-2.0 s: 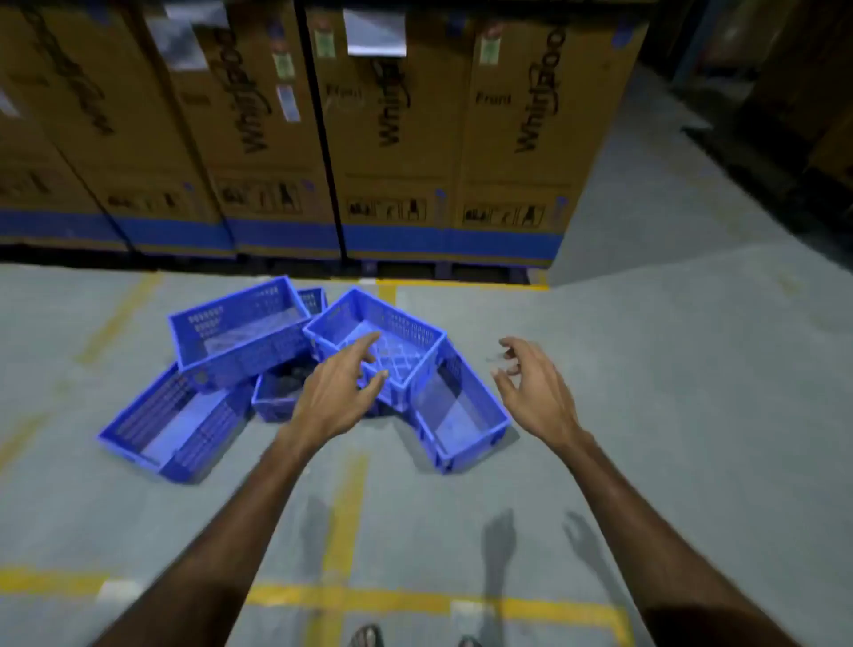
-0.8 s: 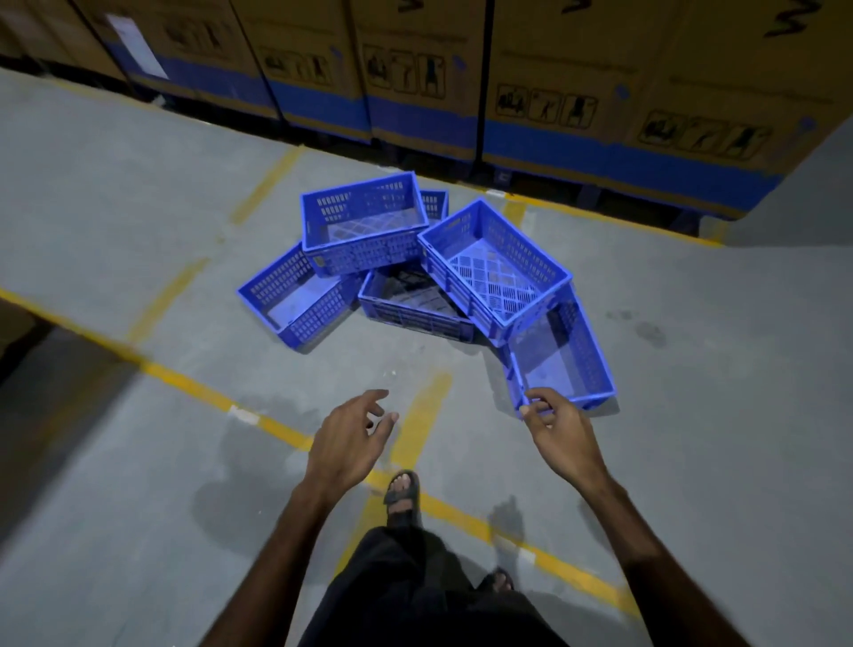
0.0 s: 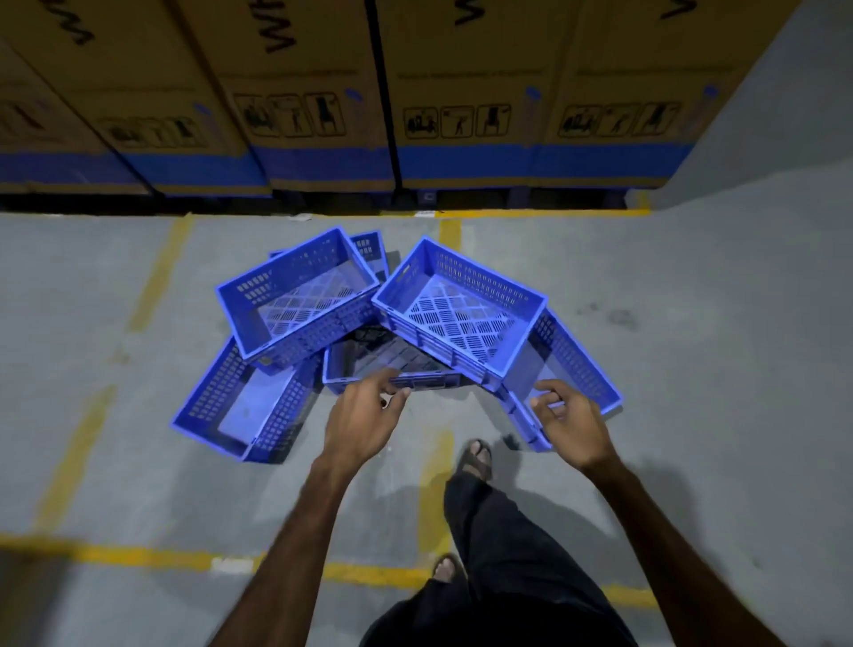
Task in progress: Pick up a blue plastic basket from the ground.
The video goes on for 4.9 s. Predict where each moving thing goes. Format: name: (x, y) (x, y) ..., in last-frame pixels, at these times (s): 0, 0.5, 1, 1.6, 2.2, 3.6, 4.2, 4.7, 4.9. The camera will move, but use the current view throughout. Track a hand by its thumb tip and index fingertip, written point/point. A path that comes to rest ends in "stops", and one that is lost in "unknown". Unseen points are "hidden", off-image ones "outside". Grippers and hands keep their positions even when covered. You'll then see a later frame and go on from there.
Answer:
blue plastic basket: (460, 312) (460, 312) (460, 312) (460, 312) (453, 309) (665, 212) outside outside outside
left hand: (406, 386)/(397, 371) (424, 277)/(417, 275) (415, 261)/(413, 257) (405, 268)/(406, 262) (400, 274)/(401, 268) (584, 51)/(606, 47) outside outside outside
right hand: (535, 399)/(536, 389) (525, 309)/(524, 305) (517, 298)/(519, 298) (518, 327)/(524, 332) (521, 337)/(517, 350) outside/(815, 353) outside outside outside

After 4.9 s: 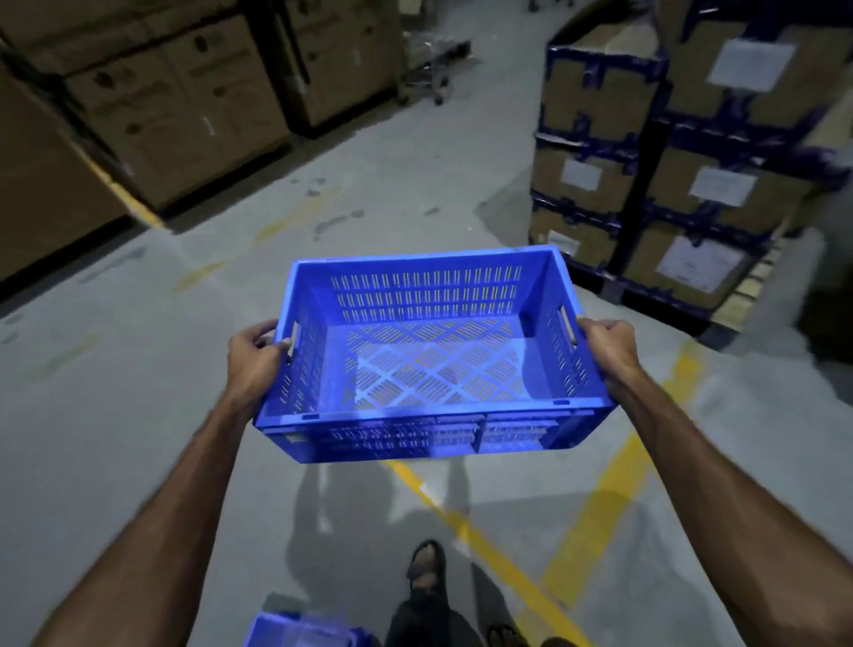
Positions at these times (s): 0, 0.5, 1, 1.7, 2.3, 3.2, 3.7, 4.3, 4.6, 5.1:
blue plastic basket: (433, 351) (482, 294) (564, 254) (599, 229) (596, 264) (583, 311) (580, 315) (580, 314) (580, 314) (583, 307)
left hand: (286, 345)/(289, 323) (375, 256)/(383, 241) (467, 219)/(476, 208) (528, 207)/(535, 199) (544, 242)/(550, 235) (544, 284)/(548, 281) (540, 291)/(544, 287) (540, 291)/(541, 286) (540, 290)/(542, 286) (547, 297)/(545, 284)
right hand: (577, 320)/(577, 344) (626, 313)/(618, 335) (695, 286)/(684, 305) (698, 265)/(691, 275) (670, 294)/(665, 304) (644, 335)/(638, 343) (638, 340)/(632, 347) (637, 338)/(632, 345) (637, 339)/(633, 345) (632, 336)/(647, 337)

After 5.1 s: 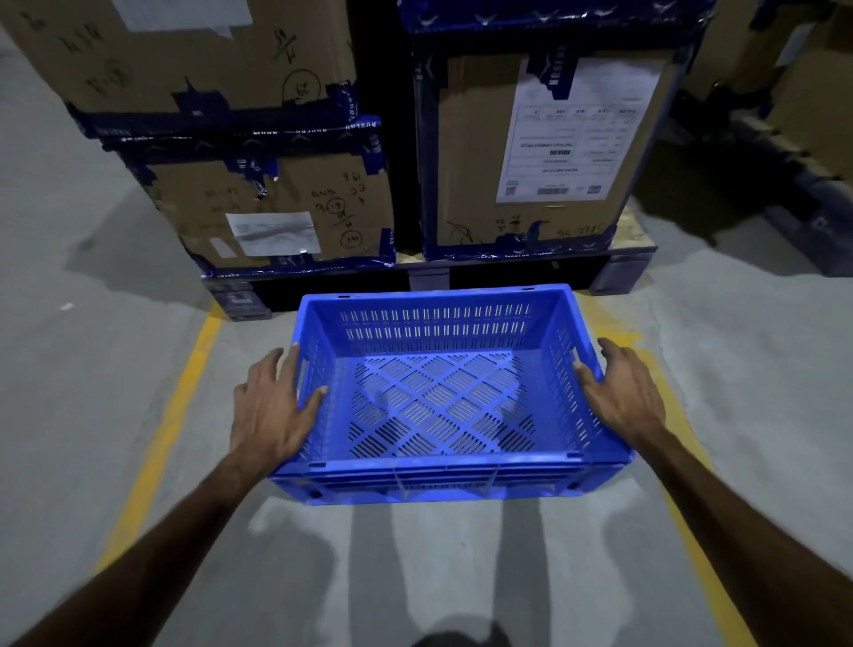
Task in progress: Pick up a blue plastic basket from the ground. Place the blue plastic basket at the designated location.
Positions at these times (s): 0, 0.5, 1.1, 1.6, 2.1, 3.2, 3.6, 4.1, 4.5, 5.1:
left hand: (321, 386)/(294, 350) (305, 404)/(278, 350) unknown
right hand: (577, 363)/(599, 344) (619, 376)/(640, 325) unknown

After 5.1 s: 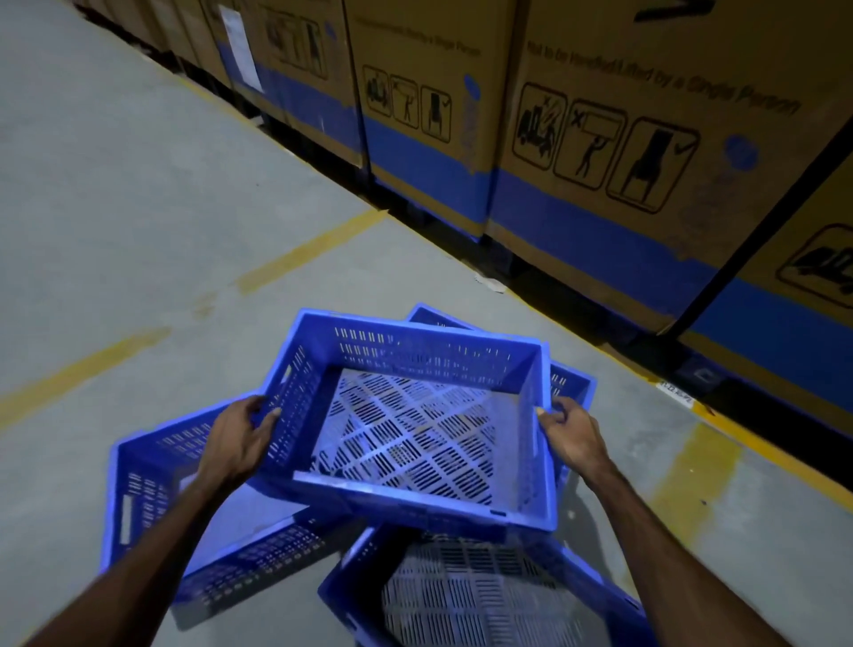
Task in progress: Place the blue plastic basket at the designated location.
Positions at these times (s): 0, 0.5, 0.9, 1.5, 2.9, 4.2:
blue plastic basket: (411, 420) (407, 423) (412, 420) (364, 339) hidden hidden
left hand: (278, 406)/(263, 399) (259, 411)/(249, 400) (258, 410)/(261, 413) (27, 326)/(42, 347) unknown
right hand: (536, 406)/(548, 402) (535, 409)/(538, 412) (541, 398)/(537, 410) (565, 220)/(559, 246) unknown

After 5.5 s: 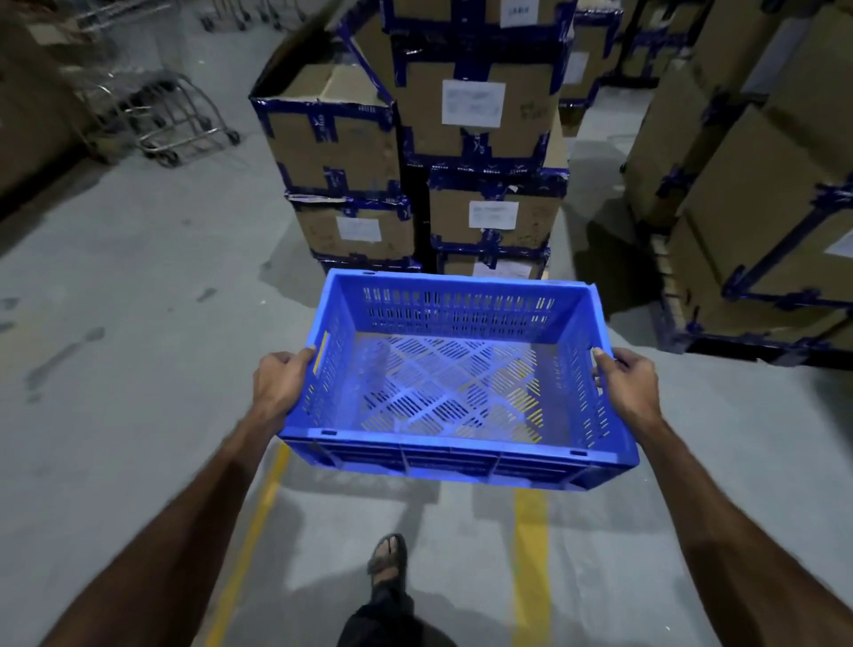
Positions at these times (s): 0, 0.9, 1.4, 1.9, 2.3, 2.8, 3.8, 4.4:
blue plastic basket: (457, 376) (434, 317) (431, 334) (428, 340) (425, 345) (429, 348) stops
left hand: (311, 348)/(298, 377) (338, 286)/(331, 307) (353, 310)/(349, 325) (362, 322)/(358, 335) (356, 324)/(349, 335) (372, 347)/(364, 342) (377, 364)/(371, 366) (380, 367)/(375, 369)
right hand: (598, 351)/(593, 361) (524, 292)/(523, 300) (502, 315)/(500, 321) (492, 332)/(491, 338) (488, 341)/(486, 347) (478, 350)/(488, 345) (452, 381)/(459, 375) (459, 382)/(464, 377)

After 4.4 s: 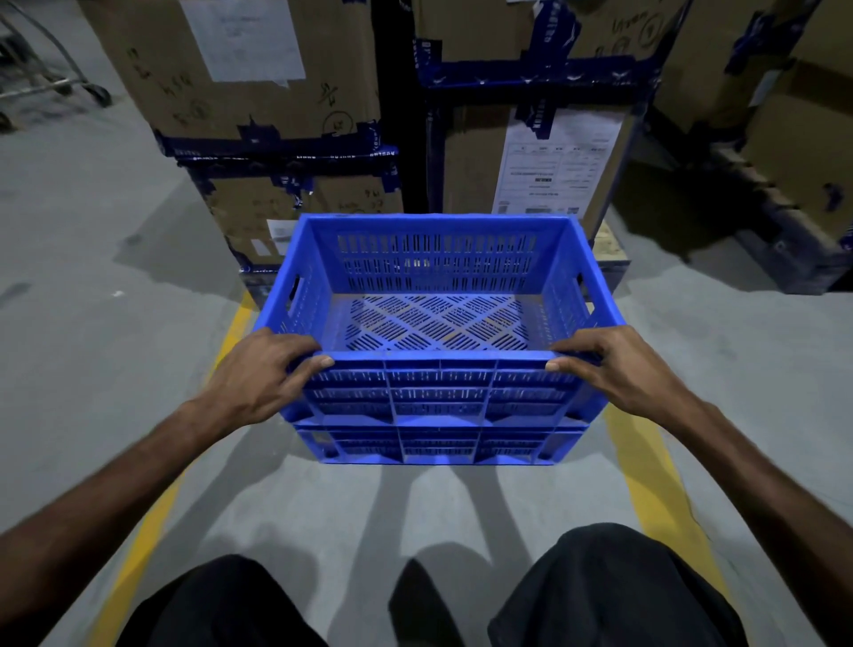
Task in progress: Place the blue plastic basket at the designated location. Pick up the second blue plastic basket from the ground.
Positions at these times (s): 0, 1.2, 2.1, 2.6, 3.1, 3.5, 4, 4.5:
left hand: (327, 351)/(314, 362) (331, 345)/(317, 355) (336, 314)/(294, 258) (340, 310)/(292, 253) (334, 300)/(297, 254) (335, 133)/(322, 143) unknown
right hand: (552, 361)/(548, 349) (550, 351)/(552, 350) (533, 300)/(580, 252) (535, 297)/(578, 254) (543, 294)/(573, 254) (699, 119)/(699, 111) unknown

